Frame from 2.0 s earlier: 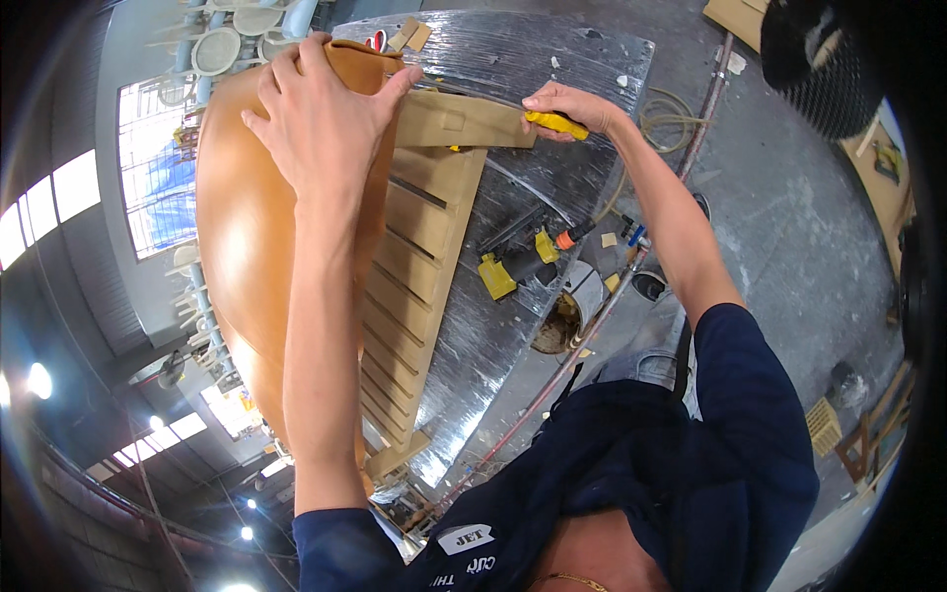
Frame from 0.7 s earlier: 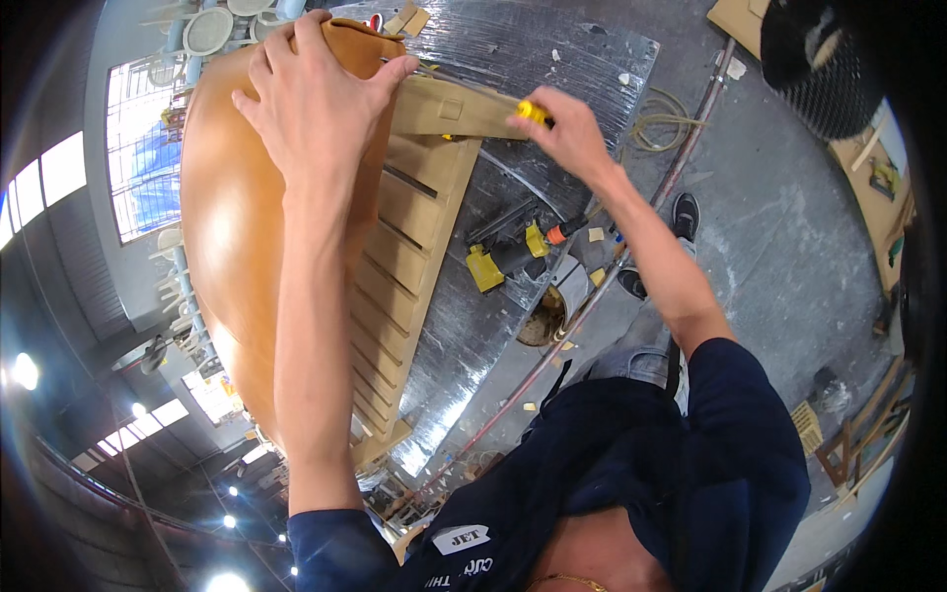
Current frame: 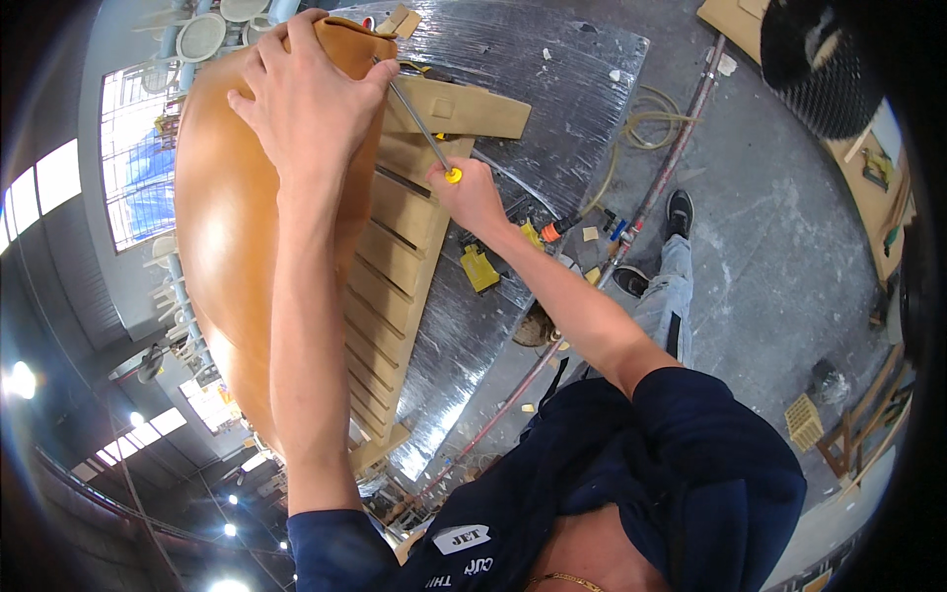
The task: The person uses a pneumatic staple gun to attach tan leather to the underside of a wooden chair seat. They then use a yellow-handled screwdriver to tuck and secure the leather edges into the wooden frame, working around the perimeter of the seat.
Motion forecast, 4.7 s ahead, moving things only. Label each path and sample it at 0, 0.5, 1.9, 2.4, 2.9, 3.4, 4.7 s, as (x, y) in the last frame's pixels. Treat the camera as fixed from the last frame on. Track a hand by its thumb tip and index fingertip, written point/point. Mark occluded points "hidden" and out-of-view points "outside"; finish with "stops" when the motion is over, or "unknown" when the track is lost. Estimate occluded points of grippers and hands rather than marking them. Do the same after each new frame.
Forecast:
yellow-handled screwdriver: (445, 163) (423, 164) (602, 182) (653, 259) (674, 336) (599, 466) (613, 426)
tan leather seat cover: (254, 229) (255, 235) (278, 247) (278, 247) (278, 247) (278, 247) hidden
left hand: (386, 64)/(311, 17) (386, 65)/(312, 17) (574, 403)/(568, 397) (668, 425)/(667, 421) (660, 477)/(660, 472) (588, 469)/(604, 451) (606, 428)/(614, 422)
right hand: (434, 171)/(439, 178) (411, 164)/(415, 168) (586, 146)/(584, 157) (627, 263)/(629, 262) (670, 350)/(660, 337) (604, 472)/(583, 462) (567, 281)/(552, 277)

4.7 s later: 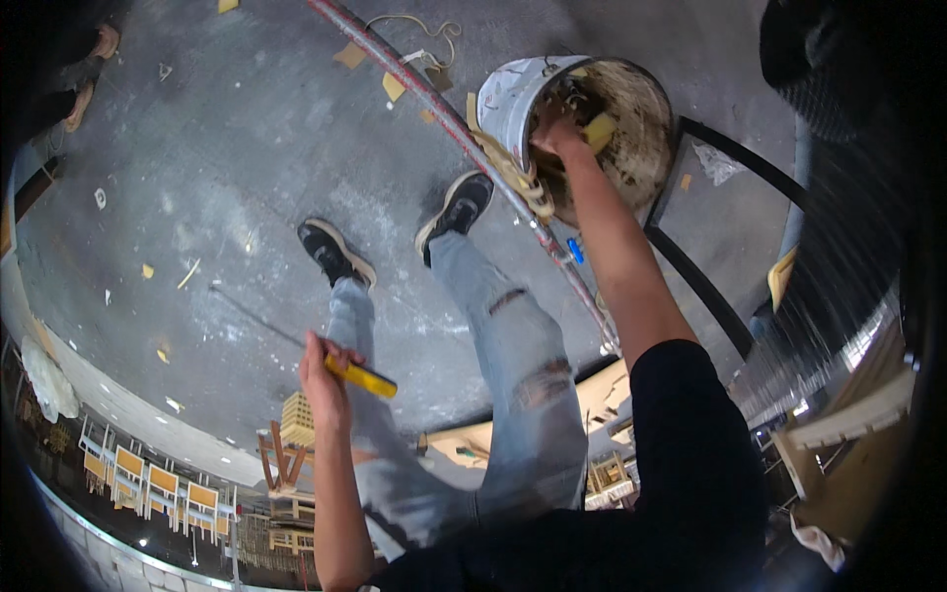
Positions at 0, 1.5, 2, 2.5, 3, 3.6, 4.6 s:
yellow-handled screwdriver: (326, 360) (351, 280) (331, 286) (510, 242) (475, 195) (516, 255) (581, 548)
wad of white fiber stuffing: hidden hidden (614, 139) (571, 182) (497, 148) (574, 220) (563, 483)
left hand: (303, 334)/(331, 354) (344, 250)/(363, 280) (320, 254)/(335, 279) (569, 200)/(558, 203) (495, 143)/(487, 158) (585, 227)/(562, 238) (555, 498)/(586, 461)
right hand: (531, 141)/(537, 107) (551, 153)/(549, 136) (621, 160)/(633, 151) (590, 221)/(595, 198) (631, 187)/(637, 180) (668, 189)/(654, 170) (564, 575)/(582, 529)

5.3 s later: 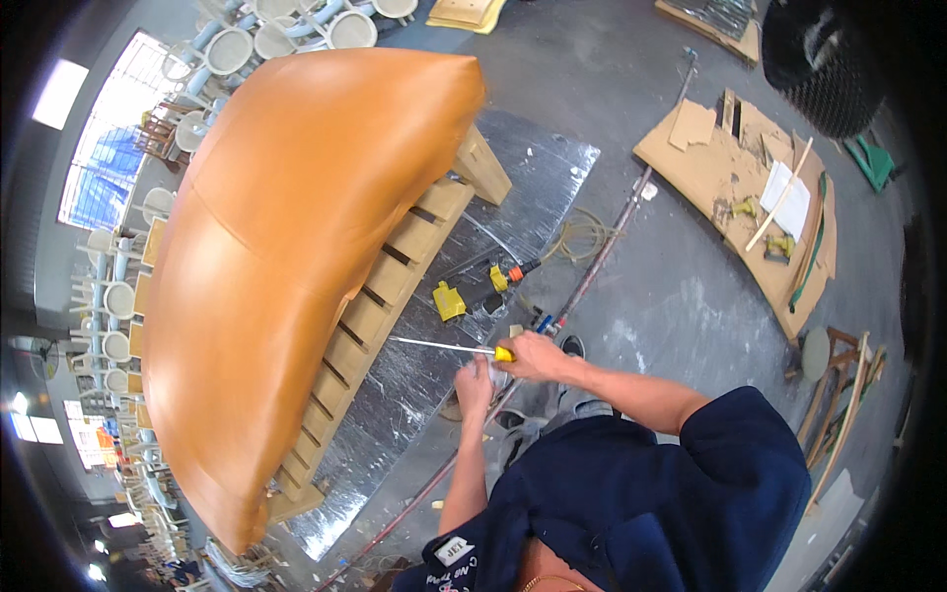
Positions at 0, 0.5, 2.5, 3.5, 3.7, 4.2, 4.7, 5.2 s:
yellow-handled screwdriver: (494, 352) (576, 253) (501, 163) (464, 230) (457, 232) (436, 234) (456, 233) (437, 214)
wad of white fiber stuffing: (488, 373) (553, 266) (471, 157) (429, 131) (430, 133) (442, 144) (428, 129) hidden
tan leather seat cover: (281, 252) (281, 252) (240, 238) (260, 208) (264, 198) (287, 188) (284, 187) (311, 171)
left hand: (479, 353)/(490, 371) (450, 339)/(447, 335) (455, 126)/(425, 132) (448, 126)/(429, 137) (457, 131)/(439, 138) (466, 138)/(446, 141) (453, 123)/(433, 131) (463, 146)/(450, 150)
right hand: (495, 364)/(507, 357) (564, 260)/(558, 259) (484, 165)/(479, 156) (470, 228)/(458, 246) (461, 228)/(449, 248) (437, 232)/(421, 242) (461, 229)/(446, 247) (439, 204)/(417, 222)

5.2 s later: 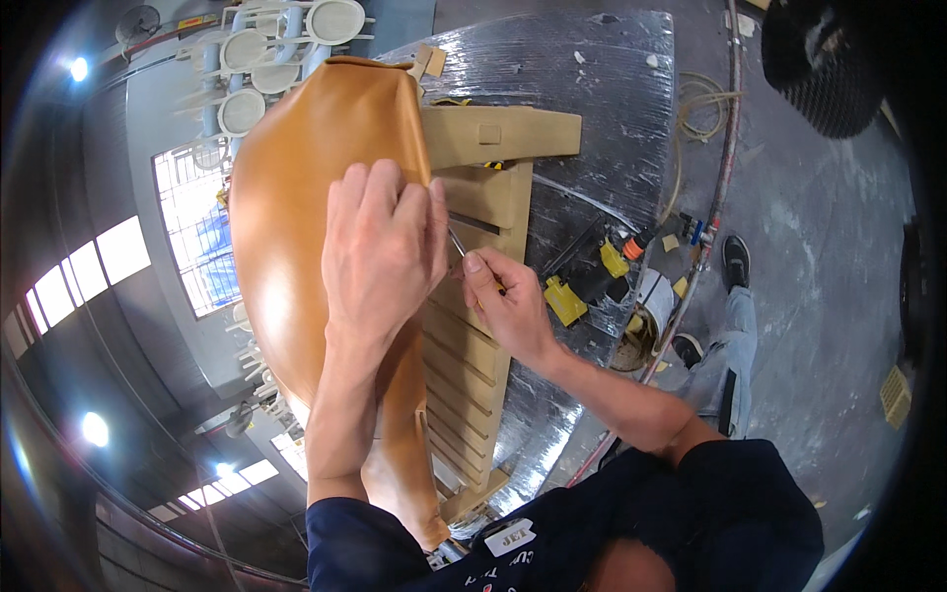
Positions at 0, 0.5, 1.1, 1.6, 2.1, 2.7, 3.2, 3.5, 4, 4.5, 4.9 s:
yellow-handled screwdriver: (476, 266) (494, 217) (502, 208) (522, 269) (531, 182) (550, 155) (484, 157) (462, 141) (517, 261) (482, 248) (476, 258)
wad of white fiber stuffing: hidden hidden hidden hidden (495, 162) (502, 152) (424, 167) (402, 163) (401, 148) hidden hidden
tan leather seat cover: (326, 274) (315, 281) (302, 284) (290, 297) (293, 320) (313, 315) (328, 312) (331, 314) (330, 311) (315, 304) (312, 309)
left hand: (435, 189)/(416, 217) (441, 194)/(422, 218) (447, 189)/(426, 215) (456, 194)/(433, 204) (542, 240)/(442, 104) (421, 207)/(391, 163) (372, 184)/(354, 217) (386, 186)/(366, 208) (377, 191)/(363, 214) (431, 194)/(421, 199) (436, 192)/(426, 198)
right hand: (468, 261)/(459, 284) (470, 206)/(468, 229) (501, 209)/(500, 233) (509, 282)/(526, 298) (474, 187)/(468, 161) (512, 142)/(501, 129) (423, 169)/(421, 150) (420, 150)/(457, 110) (520, 267)/(515, 275) (470, 241)/(468, 263) (452, 227)/(448, 251)

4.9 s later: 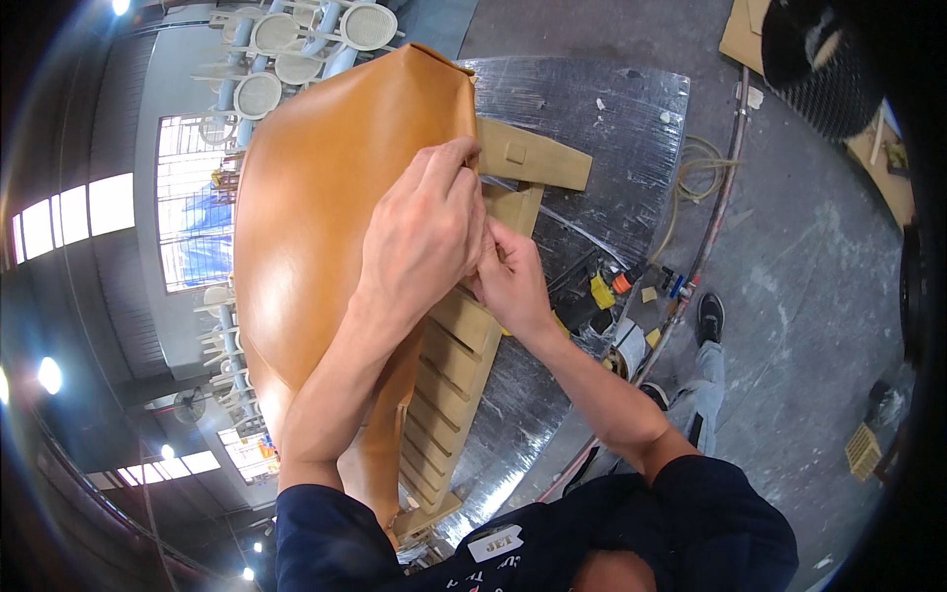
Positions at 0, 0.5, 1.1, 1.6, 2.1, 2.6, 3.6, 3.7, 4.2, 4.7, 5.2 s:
yellow-handled screwdriver: (488, 259) (469, 294) (480, 289) (492, 264) (499, 254) (568, 318) (527, 49) (537, 75) (513, 304) (472, 275) (490, 245)
tan leather seat cover: (333, 266) (320, 257) (322, 255) (319, 261) (326, 256) (306, 271) (315, 286) (329, 284) (328, 295) (339, 292) (329, 272)
left hand: (474, 184)/(465, 187) (479, 186)/(470, 185) (481, 183)/(473, 185) (478, 186)/(471, 186) (479, 185)/(474, 188) (385, 140)/(371, 129) (285, 120)/(287, 105) (286, 123)/(289, 110) (454, 184)/(432, 169) (469, 187)/(461, 182) (470, 192)/(465, 184)
right hand: (473, 225)/(462, 249) (462, 238)/(448, 260) (473, 239)/(454, 266) (489, 247)/(482, 280) (492, 226)/(486, 262) (556, 324)/(560, 340) (494, 29)/(500, 33) (534, 47)/(522, 54) (516, 289)/(491, 290) (473, 253)/(450, 264) (486, 213)/(469, 232)

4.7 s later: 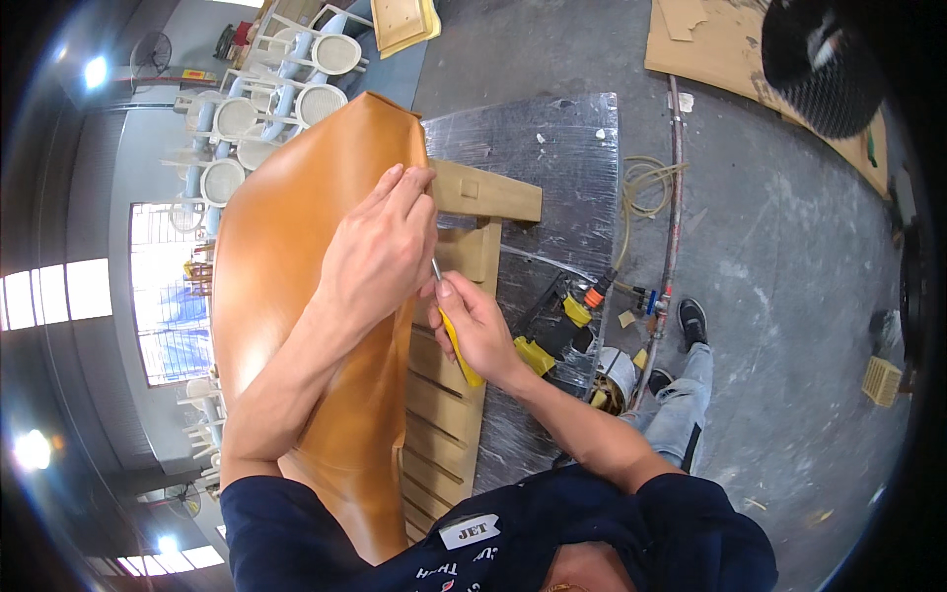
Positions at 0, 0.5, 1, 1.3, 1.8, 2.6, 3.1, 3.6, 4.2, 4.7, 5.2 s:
yellow-handled screwdriver: (445, 308) (458, 275) (460, 268) (468, 266) (501, 304) (535, 250) (552, 224) stops
tan leather seat cover: (318, 311) (308, 292) (301, 289) (296, 285) (263, 307) (311, 370) (306, 378) (307, 373) (313, 360) (280, 353) (298, 329)
left hand: (429, 215)/(421, 211) (430, 219)/(424, 211) (429, 222)/(427, 207) (431, 221)/(428, 209) (447, 228)/(435, 218) (261, 176)/(268, 156) (262, 169)/(271, 150) (267, 166)/(275, 148) (264, 158)/(264, 164) (397, 148)/(336, 119) (418, 167)/(338, 111)
right hand: (442, 284)/(423, 301) (448, 243)/(436, 266) (450, 234)/(436, 251) (455, 233)/(444, 249) (493, 279)/(484, 295) (536, 164)/(543, 146) (462, 82)/(453, 106) (460, 80)/(462, 111) (434, 93)/(424, 131) (425, 120)/(423, 160) (496, 293)/(502, 292)

